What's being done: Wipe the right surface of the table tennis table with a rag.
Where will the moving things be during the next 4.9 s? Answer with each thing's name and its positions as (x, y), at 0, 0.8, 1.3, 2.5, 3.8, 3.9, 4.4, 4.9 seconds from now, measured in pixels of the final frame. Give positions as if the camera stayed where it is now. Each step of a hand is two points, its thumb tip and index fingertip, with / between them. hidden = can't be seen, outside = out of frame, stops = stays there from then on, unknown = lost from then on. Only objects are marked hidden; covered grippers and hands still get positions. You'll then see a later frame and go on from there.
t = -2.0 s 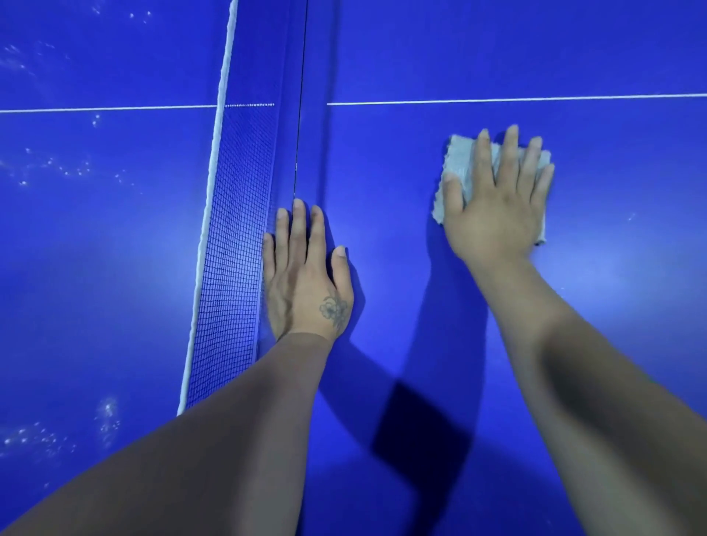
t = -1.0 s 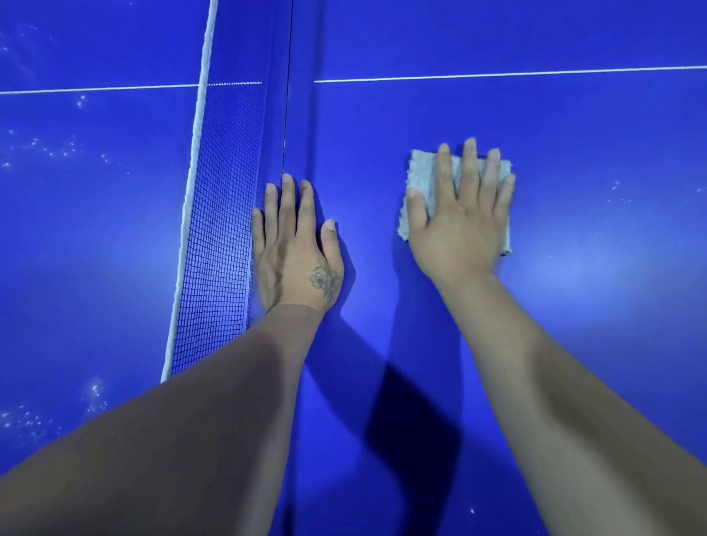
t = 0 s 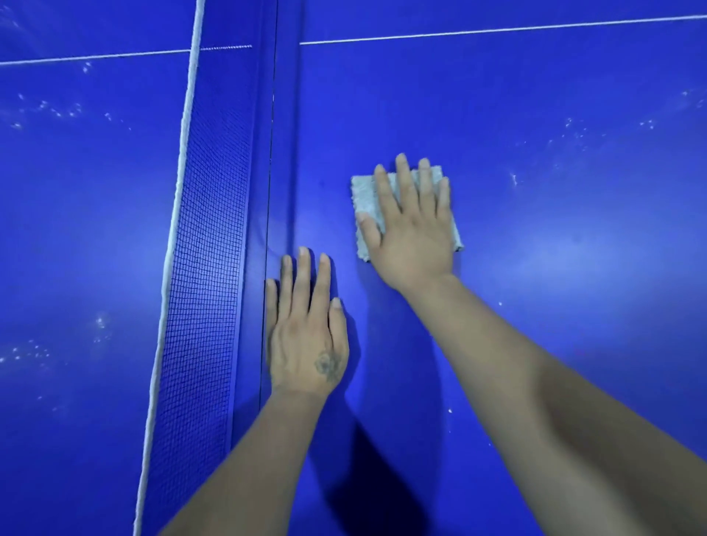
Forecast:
light blue-gray rag: (404, 213) (421, 230) (469, 329) (433, 329) outside (547, 521) (479, 442) (540, 351)
left hand: (330, 299)/(317, 256) (328, 300)/(317, 254) (331, 295)/(317, 254) (331, 296)/(317, 255) (408, 328)/(375, 283) (406, 327)/(378, 282) stops
right hand: (366, 213)/(387, 171) (383, 222)/(411, 181) (432, 321)/(461, 277) (394, 325)/(422, 279) outside/(494, 485) (499, 505)/(541, 457) (436, 437)/(463, 386) (496, 336)/(536, 296)

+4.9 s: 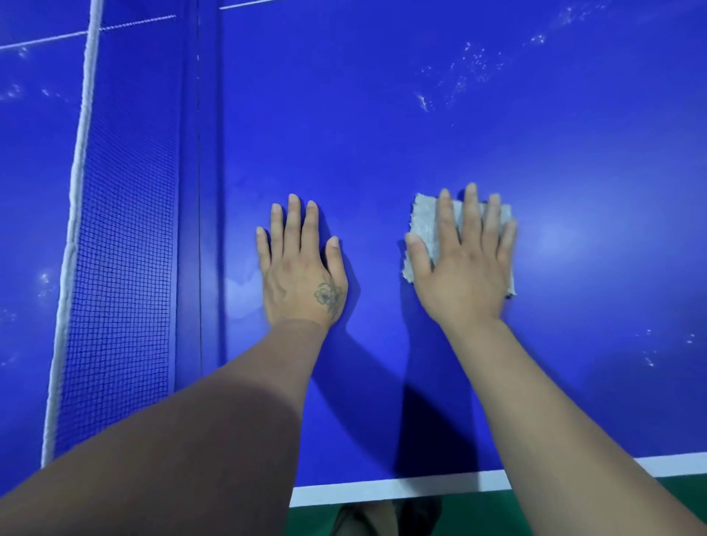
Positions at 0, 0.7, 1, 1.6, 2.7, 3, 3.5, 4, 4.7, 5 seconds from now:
light blue-gray rag: (460, 245) (501, 222) (429, 229) (449, 164) (418, 146) (472, 120) (400, 103) (444, 37) (435, 17) (362, 13)
left hand: (328, 236)/(304, 203) (329, 236)/(304, 201) (329, 237)/(305, 201) (330, 168)/(306, 143) (330, 105)/(312, 78) (329, 108)/(312, 80) (327, 110)/(312, 81) (335, 109)/(311, 83) (334, 111)/(313, 83) (334, 115)/(313, 83)
right hand: (416, 235)/(452, 196) (463, 209)/(489, 174) (389, 225)/(410, 183) (410, 151)/(446, 118) (383, 146)/(399, 105) (441, 114)/(471, 78) (363, 103)/(374, 70) (408, 20)/(430, 1) (396, 14)/outside (325, 7)/outside

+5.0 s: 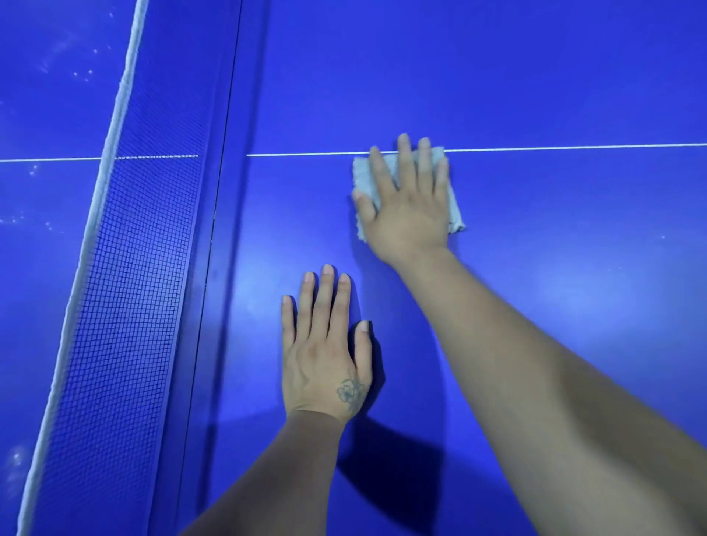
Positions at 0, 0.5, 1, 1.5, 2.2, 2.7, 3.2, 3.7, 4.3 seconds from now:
light blue-gray rag: (405, 195) (564, 214) (518, 238) (575, 175) (644, 238) (596, 355) (615, 241) (671, 419) (584, 460)
left hand: (355, 322)/(336, 277) (358, 322)/(337, 279) (453, 282)/(416, 242) (452, 283)/(415, 243) (454, 282)/(415, 243) (454, 282)/(415, 242) (453, 282)/(415, 241) (459, 292)/(431, 250) (482, 450)/(460, 390)
right hand: (362, 190)/(381, 149) (517, 201)/(544, 164) (475, 242)/(481, 198) (530, 161)/(553, 125) (598, 216)/(629, 180) (545, 345)/(569, 298) (569, 221)/(602, 183) (617, 399)/(645, 352) (531, 443)/(556, 392)

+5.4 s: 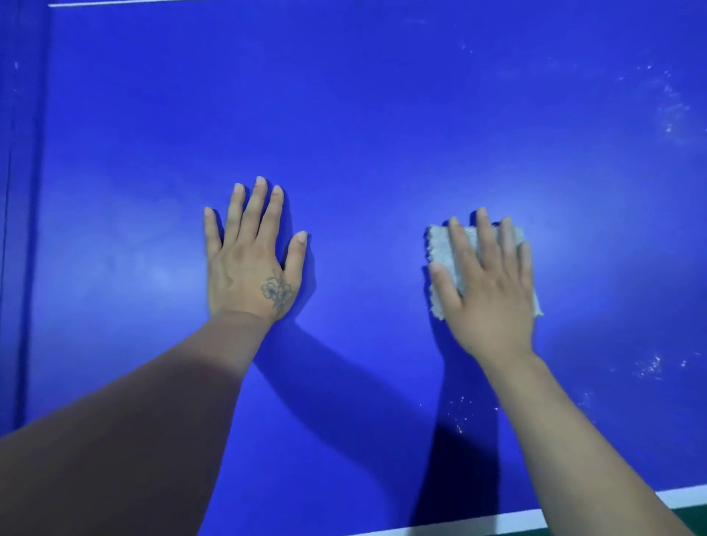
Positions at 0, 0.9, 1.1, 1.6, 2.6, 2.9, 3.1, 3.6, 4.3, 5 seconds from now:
light blue-gray rag: (482, 273) (491, 303) (435, 276) (475, 417) (552, 429) (495, 343) (474, 397) (549, 320) (592, 307) (582, 293)
left hand: (295, 231)/(269, 188) (300, 232)/(271, 189) (300, 233)/(270, 188) (356, 305)/(327, 261) (357, 316)/(338, 275) (358, 317)/(339, 275) (357, 317)/(339, 276) (356, 318)/(341, 277) (424, 262)/(401, 225) (427, 167)/(397, 128)
right hand: (440, 265)/(459, 223) (451, 289)/(477, 248) (392, 266)/(422, 225) (427, 409)/(448, 359) (507, 414)/(531, 368) (452, 330)/(478, 286) (431, 395)/(445, 343) (511, 305)/(536, 266) (554, 293)/(573, 254) (538, 292)/(546, 248)

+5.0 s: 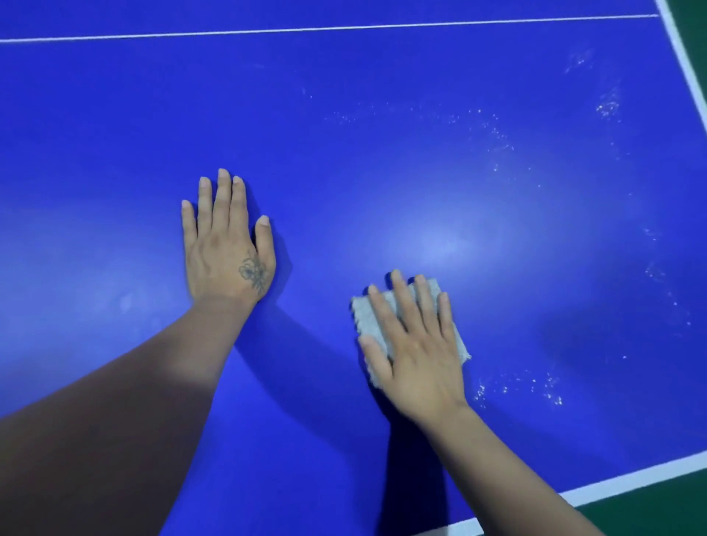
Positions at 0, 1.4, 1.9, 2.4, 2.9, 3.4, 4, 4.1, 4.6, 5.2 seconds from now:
light blue-gray rag: (409, 332) (337, 208) (361, 141) (333, 168) (307, 90) (323, 123) (254, 103) (294, 110) (312, 59) (405, 84)
left hand: (257, 216)/(226, 178) (247, 168)/(220, 134) (245, 170)/(221, 137) (242, 169)/(220, 137) (243, 169)/(221, 136) (244, 171)/(221, 138) (241, 173)/(206, 138) (243, 175)/(208, 138) (242, 173)/(213, 142) (245, 170)/(213, 139)
right hand: (370, 333)/(380, 288) (303, 205)/(308, 168) (329, 129)/(341, 98) (302, 166)/(304, 131) (267, 78)/(281, 47) (288, 116)/(301, 84) (217, 105)/(220, 73) (262, 111)/(265, 77) (273, 50)/(288, 18) (375, 72)/(385, 51)

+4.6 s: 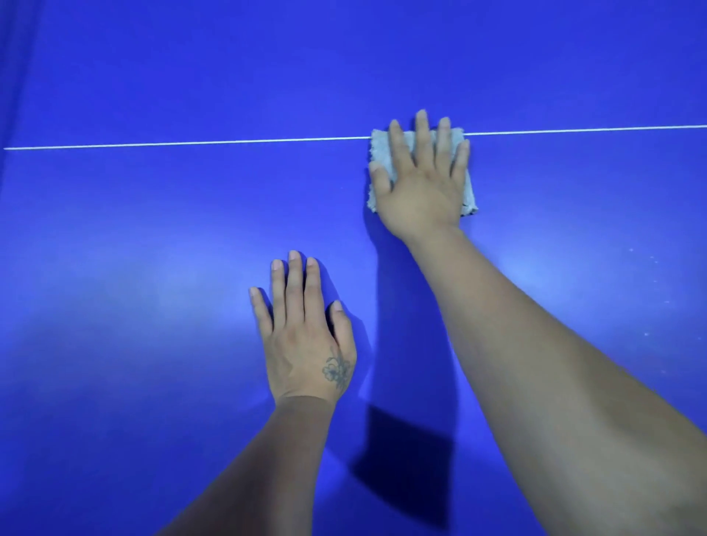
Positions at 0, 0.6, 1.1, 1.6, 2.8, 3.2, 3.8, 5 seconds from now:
light blue-gray rag: (421, 171) (534, 209) (429, 249) (540, 275) (505, 431) (606, 495) outside outside
left hand: (329, 305)/(302, 263) (332, 302)/(303, 262) (334, 301)/(305, 262) (338, 316)/(315, 268) (420, 477)/(404, 421) (418, 477)/(401, 419) (421, 479)/(404, 423) (427, 488)/(407, 428)
right hand: (380, 164)/(400, 124) (497, 196)/(511, 164) (389, 247)/(397, 206) (502, 258)/(524, 220) (459, 422)/(473, 368) (559, 479)/(575, 422) outside/(518, 525) outside/(617, 516)

